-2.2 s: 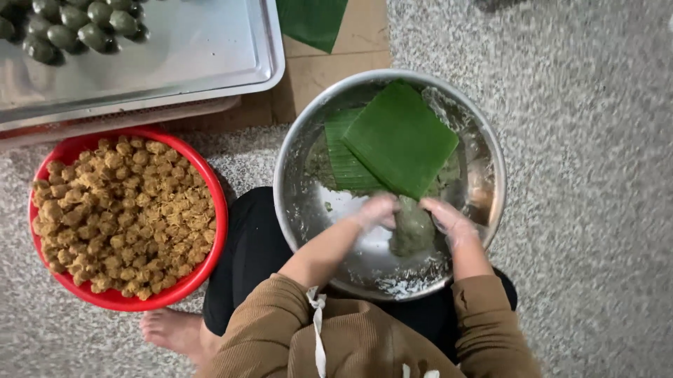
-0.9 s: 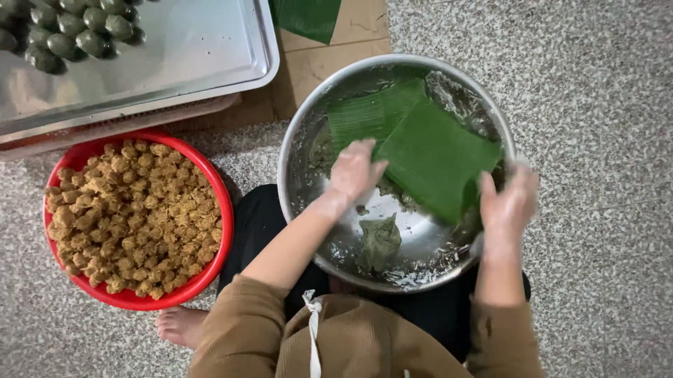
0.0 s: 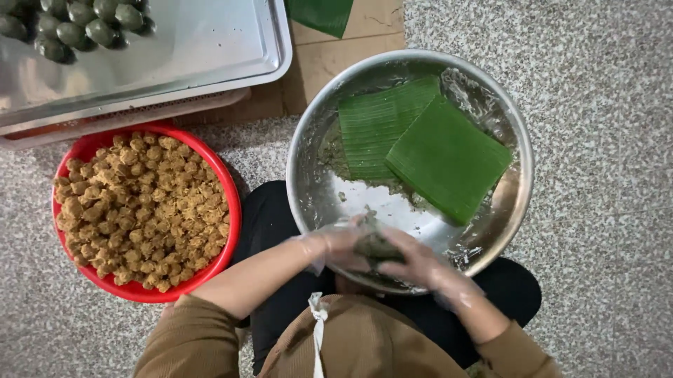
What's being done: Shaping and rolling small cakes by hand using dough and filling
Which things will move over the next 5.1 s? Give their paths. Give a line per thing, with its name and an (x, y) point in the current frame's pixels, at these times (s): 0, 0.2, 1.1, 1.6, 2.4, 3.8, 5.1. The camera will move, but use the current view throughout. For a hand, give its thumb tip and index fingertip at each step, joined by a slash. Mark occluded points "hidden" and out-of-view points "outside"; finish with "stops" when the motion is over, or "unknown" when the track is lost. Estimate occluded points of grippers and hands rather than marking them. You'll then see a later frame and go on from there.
large lump of green dough: (376, 244) (377, 234) (366, 214) (380, 231) (379, 224) (374, 205) (384, 236)
left hand: (375, 262)/(377, 218) (374, 244)/(377, 211) (358, 204)/(355, 202) (367, 255)/(366, 230) (364, 226)/(367, 217) (362, 200)/(360, 202) (389, 253)/(381, 210)
right hand: (378, 264)/(381, 222) (378, 256)/(382, 216) (377, 219)/(379, 205) (393, 251)/(396, 209) (383, 247)/(387, 220) (378, 207)/(378, 197) (391, 255)/(396, 236)

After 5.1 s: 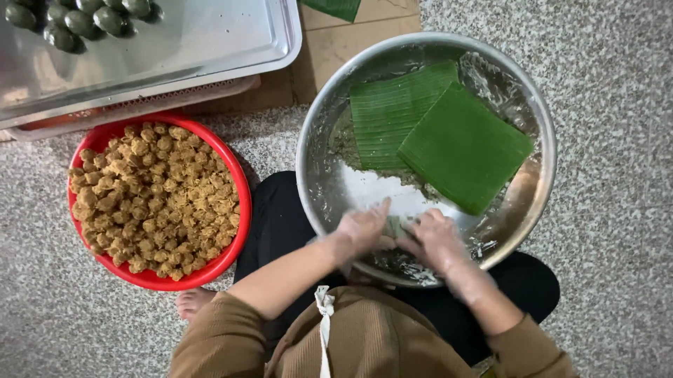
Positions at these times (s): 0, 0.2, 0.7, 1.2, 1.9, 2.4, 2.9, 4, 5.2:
large lump of green dough: (394, 228) (393, 223) (401, 211) (387, 216) (385, 222) (393, 228) (389, 227) (389, 196) (379, 210)
left hand: (399, 245)/(391, 201) (397, 215)/(388, 209) (399, 227)/(386, 206) (381, 201)/(381, 201) (393, 234)/(386, 203) (386, 225)/(389, 209) (385, 212)/(382, 214) (376, 210)/(371, 199) (370, 229)/(376, 192)
right hand: (401, 247)/(406, 228) (396, 231)/(403, 215) (401, 218)/(404, 195) (392, 225)/(386, 195) (386, 241)/(390, 214) (391, 237)/(395, 216) (392, 222)/(402, 213) (400, 205)/(398, 190) (381, 232)/(392, 202)

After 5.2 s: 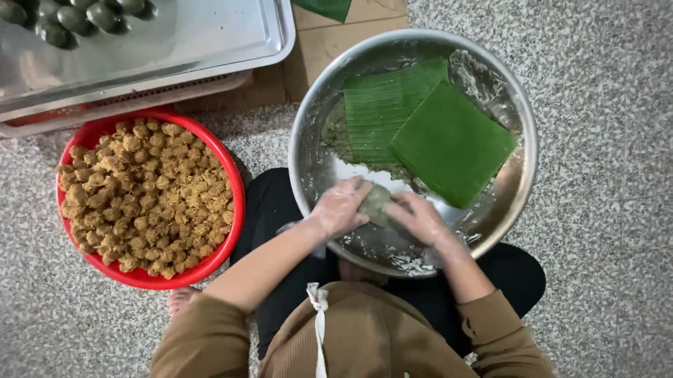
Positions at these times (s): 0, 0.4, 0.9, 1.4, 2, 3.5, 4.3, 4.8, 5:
large lump of green dough: (375, 204) (375, 206) (374, 199) (381, 192) (378, 182) (381, 217) (376, 194) (379, 209) (367, 210)
left hand: (367, 222)/(371, 186) (373, 195)/(372, 191) (367, 220)/(361, 180) (369, 195)/(369, 182) (365, 182)/(363, 179) (379, 202)/(377, 194) (370, 194)/(370, 182) (371, 226)/(374, 186) (359, 205)/(363, 181)
right hand: (378, 225)/(388, 196) (369, 206)/(376, 190) (378, 221)/(380, 184) (382, 200)/(388, 179) (384, 188)/(385, 176) (374, 223)/(379, 194) (380, 199)/(381, 180) (366, 238)/(382, 201) (370, 230)/(374, 191)

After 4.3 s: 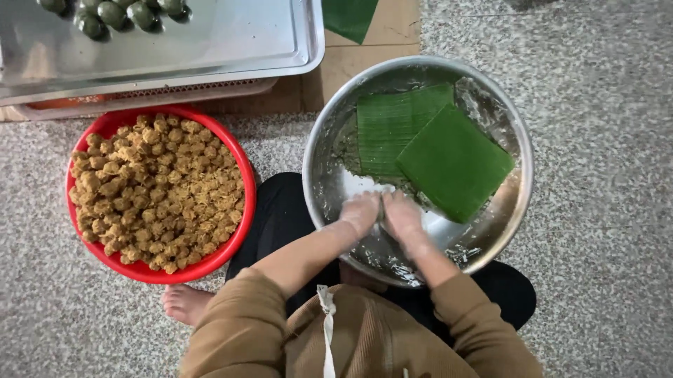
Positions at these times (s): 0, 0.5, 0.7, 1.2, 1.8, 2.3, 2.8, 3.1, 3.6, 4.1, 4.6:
large lump of green dough: (381, 208) (384, 222) (372, 223) (377, 214) (379, 208) (378, 204) (380, 223) (380, 215) (379, 199) (379, 212) (371, 216)
left hand: (375, 208)/(375, 196) (376, 238)/(381, 199) (365, 217)/(369, 195) (383, 244)/(374, 193) (373, 221)/(371, 203) (375, 206)/(371, 205) (375, 235)/(371, 212) (372, 213)/(363, 205) (363, 215)/(361, 218) (377, 208)/(373, 214) (370, 188)/(370, 181)
right hand: (384, 214)/(387, 195) (371, 249)/(387, 214) (374, 242)/(381, 204) (382, 229)/(385, 215) (382, 229)/(388, 204) (382, 213)/(386, 201) (401, 237)/(398, 217) (359, 236)/(381, 239) (353, 198)/(359, 207) (404, 198)/(408, 208) (377, 216)/(386, 208)

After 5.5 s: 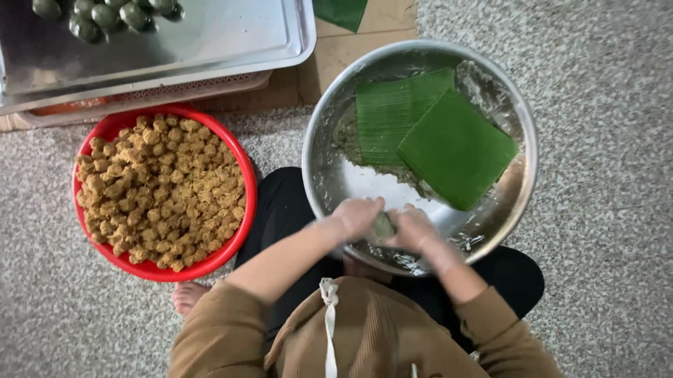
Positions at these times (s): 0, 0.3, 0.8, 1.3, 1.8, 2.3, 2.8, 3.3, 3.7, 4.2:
large lump of green dough: (382, 225) (384, 186) (373, 184) (357, 186) stops
small piece of green dough: hidden hidden hidden (396, 204) (391, 199) (387, 194) (384, 189) (388, 192) (378, 188) (372, 194)
left hand: (375, 234)/(378, 210) (365, 214)/(361, 180) (370, 199)/(378, 189) (370, 191)/(386, 187) (391, 187)/(408, 183) (378, 199)/(394, 182) (366, 179)/(369, 170) (373, 193)/(380, 177) (368, 179)/(373, 167) (371, 185)/(376, 179)
right hand: (376, 247)/(387, 223) (401, 209)/(408, 184) (389, 204)/(398, 189) (403, 206)/(401, 195) (340, 201)/(348, 186) (364, 189)/(389, 150) (385, 206)/(397, 200) (380, 199)/(381, 195) (395, 197)/(393, 181) (370, 191)/(370, 180)

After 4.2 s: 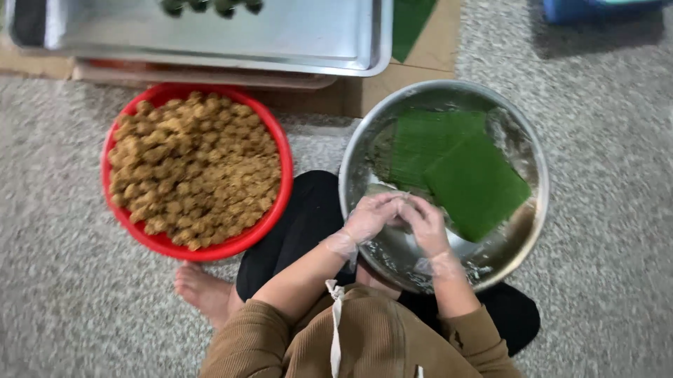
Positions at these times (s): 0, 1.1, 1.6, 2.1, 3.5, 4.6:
small piece of green dough: (400, 209) (216, 218) (212, 201) (295, 203) (384, 232) (379, 236)
golden-brown filling ball: hidden hidden (214, 167) (296, 201) (385, 232) hidden
left hand: (402, 200)/(405, 196) (211, 222)/(213, 208) (206, 203)/(206, 191) (296, 205)/(292, 184) (377, 242)/(383, 215) (389, 241)/(391, 219)
right hand: (399, 206)/(399, 196) (222, 173)/(201, 162) (212, 180)/(212, 170) (297, 211)/(298, 177) (376, 244)/(385, 219) (382, 236)/(381, 230)

